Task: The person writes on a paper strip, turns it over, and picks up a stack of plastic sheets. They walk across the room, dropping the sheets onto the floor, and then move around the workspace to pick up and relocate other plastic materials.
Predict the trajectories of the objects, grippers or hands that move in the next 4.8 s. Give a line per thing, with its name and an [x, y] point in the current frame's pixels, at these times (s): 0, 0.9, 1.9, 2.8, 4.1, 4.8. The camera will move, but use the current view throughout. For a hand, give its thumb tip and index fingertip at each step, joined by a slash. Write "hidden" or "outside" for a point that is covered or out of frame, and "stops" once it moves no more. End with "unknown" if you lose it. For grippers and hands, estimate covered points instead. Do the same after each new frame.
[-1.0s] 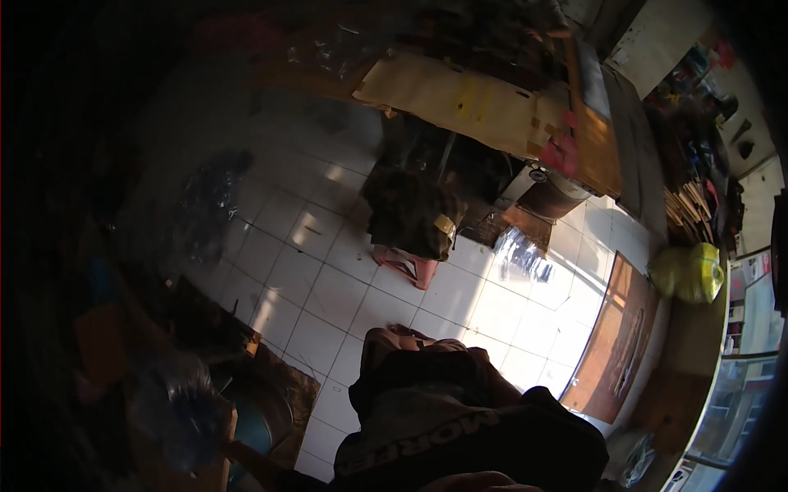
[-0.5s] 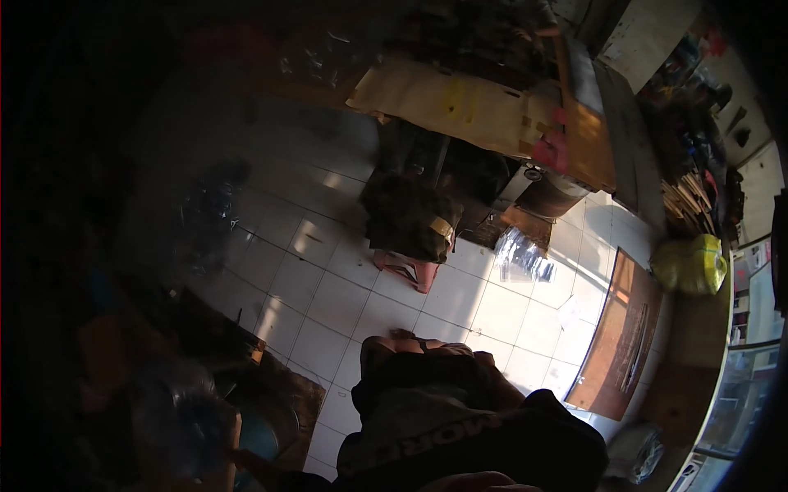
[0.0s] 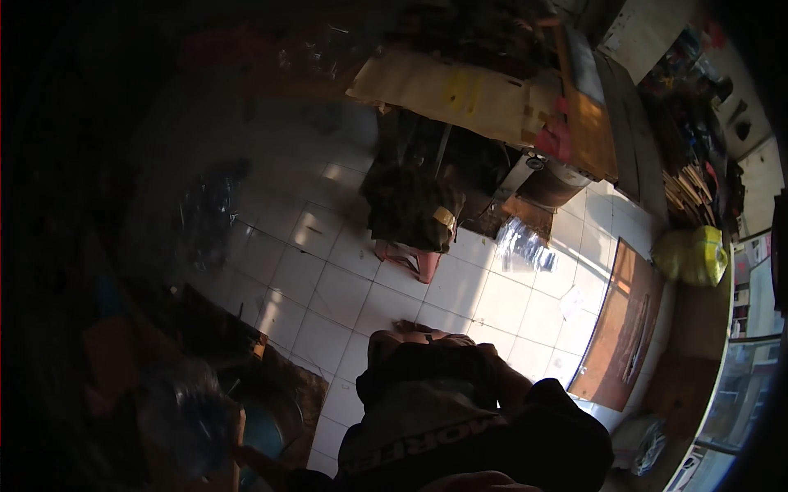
left hand: [222, 431]/[229, 440] [224, 445]/[234, 452] [225, 447]/[231, 457] [226, 447]/[234, 457] [225, 446]/[228, 450] [224, 446]/[229, 451]
right hand: [473, 344]/[474, 348] [467, 329]/[464, 328] [398, 307]/[400, 307] stops

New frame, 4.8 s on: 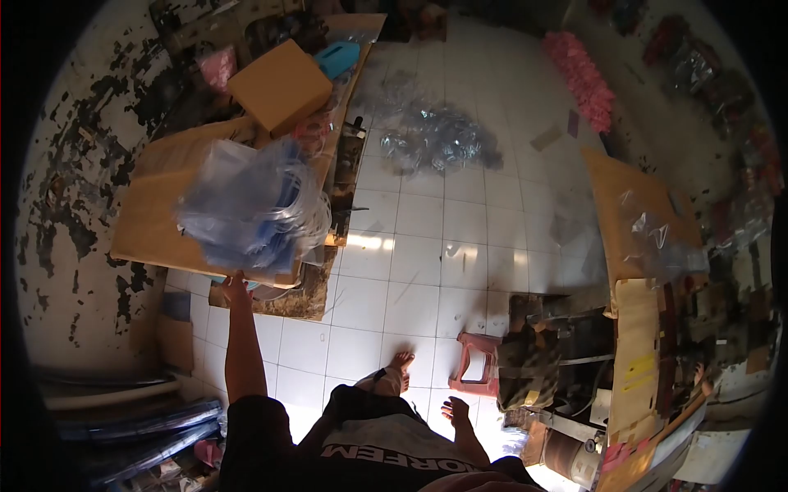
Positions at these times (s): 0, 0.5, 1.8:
right hand: [452, 394]/[450, 394] [458, 383]/[454, 384] [456, 373]/[454, 375]

